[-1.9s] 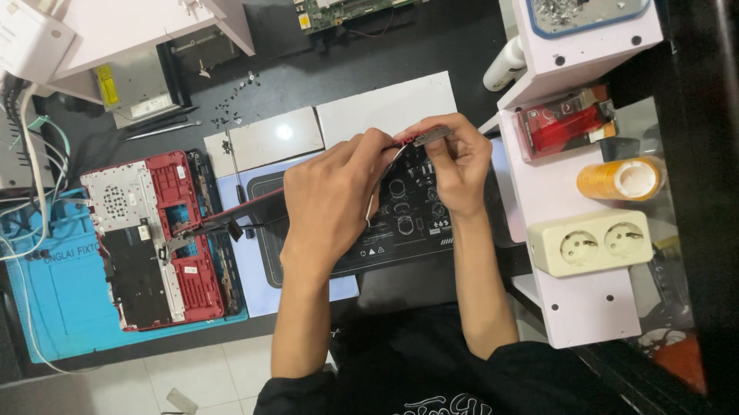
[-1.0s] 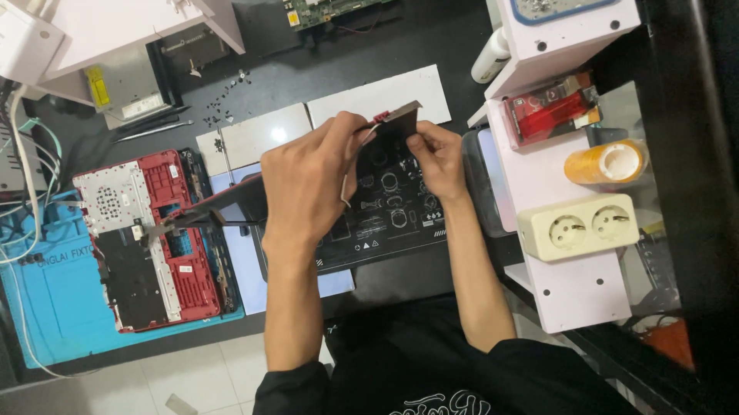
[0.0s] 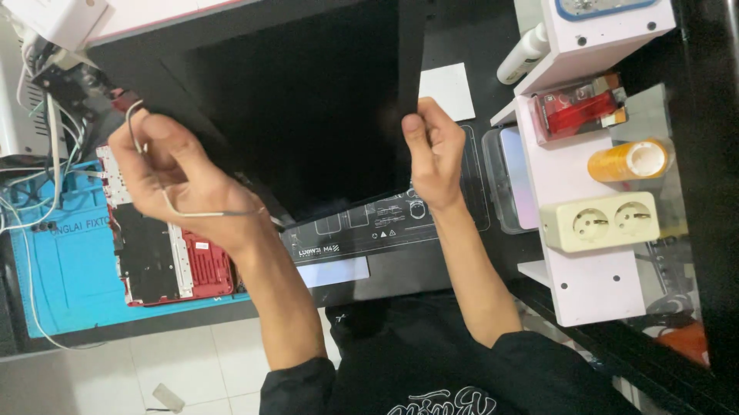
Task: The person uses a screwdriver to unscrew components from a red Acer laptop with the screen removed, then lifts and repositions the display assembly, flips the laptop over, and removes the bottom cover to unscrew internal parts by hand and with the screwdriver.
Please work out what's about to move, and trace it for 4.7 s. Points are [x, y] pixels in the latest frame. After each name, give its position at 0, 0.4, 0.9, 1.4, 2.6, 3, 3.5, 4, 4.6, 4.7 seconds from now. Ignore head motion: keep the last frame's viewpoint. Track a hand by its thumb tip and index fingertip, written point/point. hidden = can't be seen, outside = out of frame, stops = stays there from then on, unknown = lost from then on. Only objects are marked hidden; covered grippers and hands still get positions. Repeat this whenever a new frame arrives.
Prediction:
Acer laptop display assembly: [289, 104] [352, 104] [367, 140] [365, 181] [364, 99] [367, 96] [371, 94] [370, 94] [374, 99] [376, 99]
left hand: [149, 118]/[169, 124] [265, 129]/[280, 138] [316, 184]/[321, 185] [252, 244]/[259, 226] [297, 141]/[290, 113] [306, 131]/[294, 111] [310, 139]/[302, 111] [288, 140]/[289, 115] [273, 144]/[274, 124] [274, 144]/[276, 124]
right hand: [407, 114]/[400, 125] [422, 125]/[419, 106] [440, 169]/[439, 147] [481, 156]/[475, 149] [445, 80]/[445, 55] [445, 85]/[448, 45] [450, 86]/[445, 63] [448, 93]/[441, 74] [437, 162]/[430, 143] [435, 164]/[426, 154]

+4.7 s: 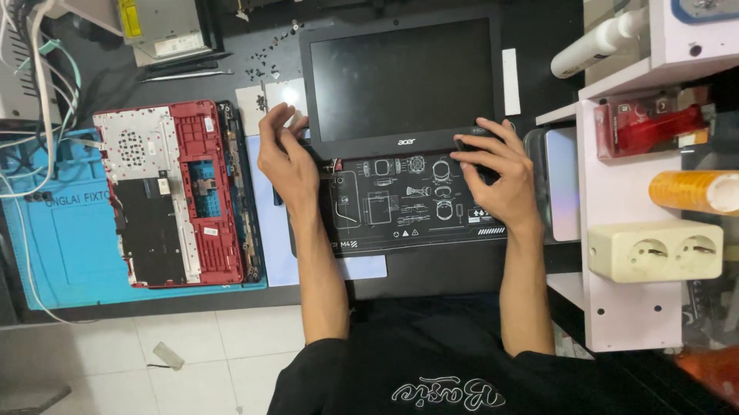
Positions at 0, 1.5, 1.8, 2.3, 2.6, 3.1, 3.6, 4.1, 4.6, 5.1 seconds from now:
left hand: [281, 129]/[284, 106] [334, 186]/[336, 165] [334, 188]/[337, 168] [342, 186]/[342, 168] [344, 188]/[345, 168] [353, 190]/[355, 169] [378, 193]/[373, 170] [403, 195]/[402, 170] [401, 195]/[401, 170] [394, 194]/[393, 169]
right hand: [464, 161]/[455, 151] [383, 204]/[385, 201] [393, 187]/[396, 185] [400, 175]/[403, 173] [405, 184]/[408, 173] [462, 176]/[472, 161] [501, 163]/[512, 138] [515, 156]/[500, 142] [516, 167]/[499, 143] [509, 156]/[501, 140]

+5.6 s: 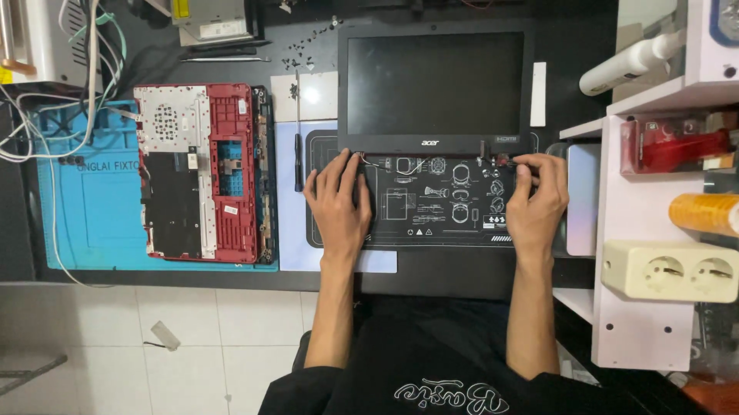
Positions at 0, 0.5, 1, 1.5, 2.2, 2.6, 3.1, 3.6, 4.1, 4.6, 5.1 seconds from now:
red laptop palmrest with keyboard backplate: [196, 173] [196, 173] [196, 173] [196, 173] [196, 173] [196, 173] [196, 173] [183, 181] [189, 177] [184, 181] [314, 136]
left hand: [360, 180]/[354, 156] [363, 181]/[356, 157] [346, 177]/[347, 155] [346, 170]/[352, 148] [347, 161]/[354, 156] [341, 160]/[349, 160] [294, 185]/[295, 182] [208, 267]/[163, 272] [206, 267]/[175, 264] [184, 288]/[158, 290] [233, 219]/[219, 203]
right hand: [521, 165]/[518, 161] [523, 163]/[521, 156] [526, 162]/[529, 150] [512, 162]/[513, 150] [513, 162]/[514, 151] [512, 160]/[512, 151] [489, 148]/[503, 138] [212, 99]/[201, 76] [204, 112]/[192, 82] [202, 119]/[188, 89] [403, 98]/[405, 62]

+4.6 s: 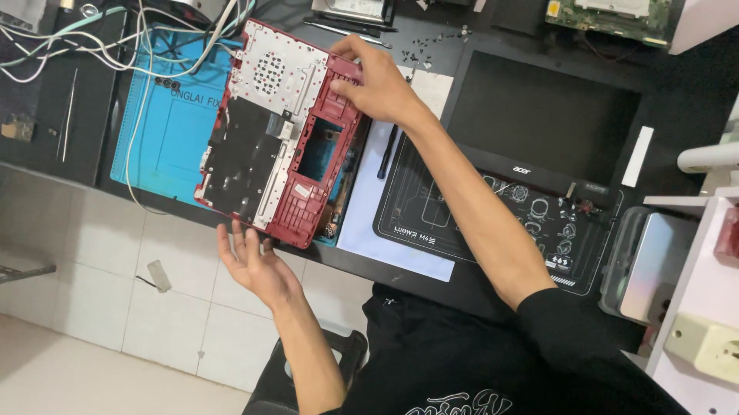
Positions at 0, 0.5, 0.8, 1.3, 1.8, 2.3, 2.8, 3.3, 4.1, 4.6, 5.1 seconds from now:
red laptop palmrest with keyboard backplate: [283, 133] [432, 137] [544, 143] [496, 246] [514, 212] [584, 105] [572, 101] [570, 104] [570, 123] [564, 132] [561, 136]
left hand: [252, 232]/[222, 225] [336, 185]/[325, 166] [444, 207]/[418, 168] [371, 130]/[412, 133] [413, 157]/[420, 147] [490, 110]/[484, 98] [486, 107]/[483, 97] [487, 106]/[483, 95] [494, 122]/[486, 118] [479, 134]/[479, 116] [476, 137]/[472, 124]
right hand: [335, 83]/[335, 52] [549, 133]/[559, 102] [604, 213]/[629, 161] [619, 237]/[582, 189] [715, 225]/[647, 190] [696, 175]/[737, 143] [671, 172]/[713, 143] [667, 175]/[705, 146] [674, 191]/[694, 166] [660, 192]/[681, 167] [659, 189]/[679, 164]

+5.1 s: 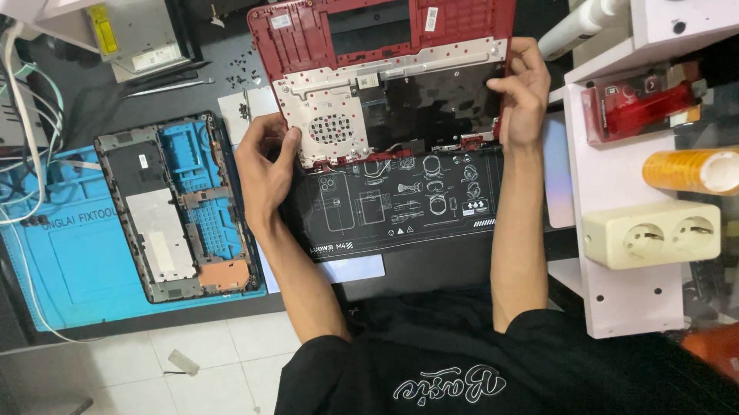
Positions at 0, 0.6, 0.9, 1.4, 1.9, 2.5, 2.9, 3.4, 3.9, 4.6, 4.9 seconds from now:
left hand: [296, 132]/[287, 121] [294, 130]/[284, 114] [295, 133]/[285, 119] [297, 132]/[286, 119] [302, 129]/[293, 110] [303, 127]/[292, 106] [296, 121]/[284, 100] [301, 124]/[290, 100] [304, 125]/[292, 101] [297, 126]/[283, 98] [297, 128]/[280, 101]
right hand: [495, 85]/[499, 48] [491, 83]/[496, 49] [494, 84]/[497, 51] [494, 83]/[495, 49] [487, 79]/[495, 43] [486, 84]/[494, 49] [489, 82]/[498, 52] [488, 78]/[495, 60] [496, 81]/[504, 63] [505, 91]/[508, 56] [506, 99]/[509, 64]

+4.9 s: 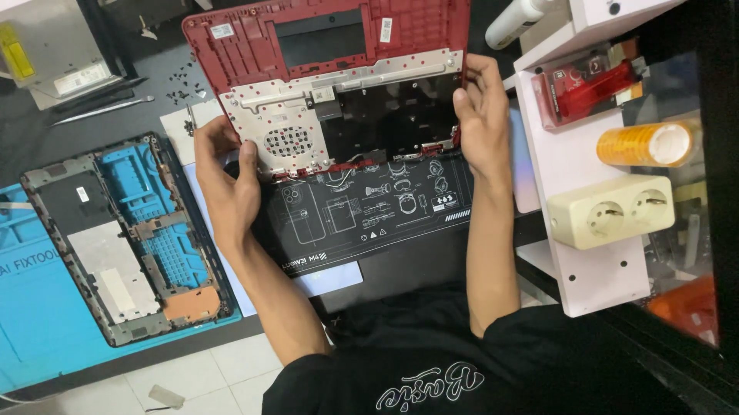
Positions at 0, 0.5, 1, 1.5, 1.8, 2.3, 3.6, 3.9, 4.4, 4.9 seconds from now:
red laptop palmrest with keyboard backplate: [337, 88] [339, 90] [345, 95] [347, 98] [344, 97] [343, 98] [343, 105] [347, 107] [344, 96] [355, 87]
left hand: [251, 146]/[228, 120] [252, 142]/[238, 118] [254, 143]/[243, 120] [250, 162]/[249, 153] [257, 188]/[257, 172] [253, 186]/[255, 173] [255, 177]/[246, 155] [259, 177]/[248, 153] [258, 174]/[251, 149] [453, 167]/[448, 141]
right hand: [457, 95]/[456, 60] [453, 98]/[454, 61] [453, 102]/[449, 60] [441, 132]/[444, 99] [428, 173]/[433, 141] [279, 202]/[267, 170] [276, 176]/[270, 170] [279, 179]/[274, 171] [360, 172]/[358, 160] [474, 158]/[472, 132]

